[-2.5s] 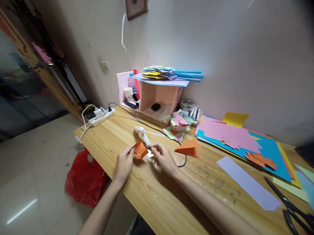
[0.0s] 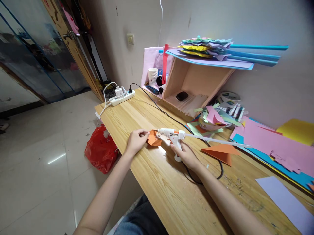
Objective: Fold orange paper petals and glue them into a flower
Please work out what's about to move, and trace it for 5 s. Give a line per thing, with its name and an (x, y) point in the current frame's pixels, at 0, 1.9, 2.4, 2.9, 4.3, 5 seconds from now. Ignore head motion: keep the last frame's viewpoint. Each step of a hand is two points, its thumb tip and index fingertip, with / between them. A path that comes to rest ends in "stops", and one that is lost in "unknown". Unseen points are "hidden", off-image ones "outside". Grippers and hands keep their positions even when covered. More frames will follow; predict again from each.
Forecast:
white hot glue gun: (174, 137) (171, 128) stops
small folded orange paper petal: (154, 138) (272, 207) (266, 186) (255, 180) (252, 200) (249, 196)
left hand: (150, 133)/(150, 134) (261, 188)/(257, 187) (265, 177)/(259, 176) (248, 169)/(242, 165) (266, 194)/(252, 180) (255, 192)/(247, 177)

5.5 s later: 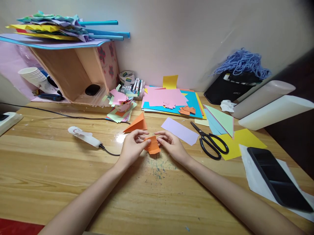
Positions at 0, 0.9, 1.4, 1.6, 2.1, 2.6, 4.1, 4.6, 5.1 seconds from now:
white hot glue gun: (85, 136) (85, 136) (85, 136) (80, 136) (84, 143) (80, 148) (79, 149) (83, 146) (69, 143)
small folded orange paper petal: (153, 145) (150, 150) (86, 161) (58, 161) (57, 161) (58, 162) (50, 164) (43, 165) (88, 166)
left hand: (152, 140)/(148, 134) (153, 141)/(153, 143) (84, 155)/(86, 156) (55, 157)/(57, 158) (51, 157)/(55, 159) (54, 158)/(58, 160) (47, 159)/(52, 161) (37, 162)/(43, 164) (84, 158)/(91, 156)
right hand: (158, 139)/(155, 135) (155, 146)/(156, 140) (109, 147)/(112, 138) (84, 147)/(85, 141) (82, 152)/(87, 156) (82, 157)/(92, 159) (82, 160)/(91, 161) (82, 156)/(87, 156) (88, 151)/(87, 145)

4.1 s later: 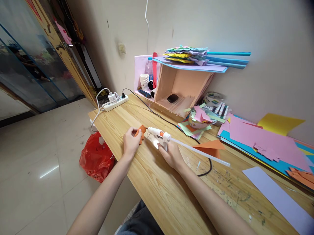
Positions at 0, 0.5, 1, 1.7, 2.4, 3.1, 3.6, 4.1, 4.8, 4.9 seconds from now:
white hot glue gun: (160, 136) (162, 135) (156, 128) (159, 127) stops
small folded orange paper petal: (140, 134) (138, 132) (170, 154) (231, 161) (230, 161) (224, 159) (225, 163) (224, 162) (229, 161) (229, 161)
left hand: (141, 130)/(140, 133) (137, 129)/(137, 131) (174, 147)/(171, 148) (239, 160)/(230, 160) (240, 168)/(233, 165) (237, 164)/(229, 163) (233, 170)/(231, 169) (230, 168)/(226, 169) (232, 166)/(226, 165) (231, 166)/(226, 165)
right hand: (158, 145)/(163, 150) (159, 142)/(159, 144) (165, 141)/(164, 136) (247, 163)/(240, 163) (247, 173)/(241, 160) (238, 172)/(229, 160) (238, 169)/(235, 158) (235, 167)/(233, 167) (235, 167)/(237, 173) (236, 166)/(237, 172)

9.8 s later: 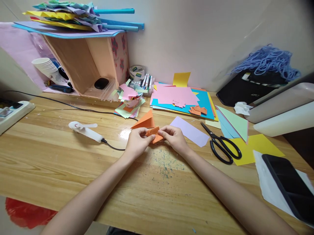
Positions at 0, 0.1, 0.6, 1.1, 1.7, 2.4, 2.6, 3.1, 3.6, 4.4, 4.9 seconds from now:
small folded orange paper petal: (155, 134) (155, 135) (155, 135) (153, 133) (153, 133) (151, 130) (150, 130) (150, 129) (149, 128) (145, 129) (145, 128)
left hand: (156, 136)/(155, 136) (156, 136)/(155, 135) (157, 136)/(156, 137) (154, 134)/(152, 134) (155, 134)/(153, 134) (152, 133)/(150, 133) (152, 132)/(150, 132) (152, 132)/(150, 132) (151, 132)/(149, 133) (147, 131)/(148, 130) (147, 130)/(148, 129)
right hand: (159, 132)/(159, 136) (160, 130)/(158, 134) (156, 134)/(157, 134) (162, 127)/(158, 129) (159, 131)/(156, 132) (163, 126)/(162, 128) (164, 125)/(163, 127) (163, 126)/(162, 128) (166, 123)/(163, 127) (133, 88)/(134, 90) (131, 87)/(128, 88)

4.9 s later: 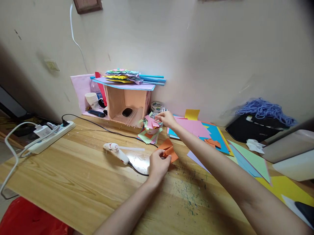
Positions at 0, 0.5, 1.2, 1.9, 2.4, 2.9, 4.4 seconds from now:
small folded orange paper petal: (170, 154) (171, 154) (180, 168) (184, 182) (186, 181) (203, 152) (200, 144)
creased orange paper sheet: (166, 144) (166, 144) (166, 144) (166, 144) (166, 144) (168, 145) (183, 168)
left hand: (171, 157)/(171, 155) (171, 156)/(172, 155) (183, 172)/(178, 162) (160, 142)/(164, 144) (183, 183)/(182, 171) (174, 155)/(175, 152) (186, 164)/(186, 166)
right hand: (156, 118)/(154, 118) (155, 119)/(155, 121) (156, 122)/(156, 118) (169, 126)/(167, 127) (190, 168)/(188, 164) (206, 153)/(205, 153) (199, 174)/(201, 178)

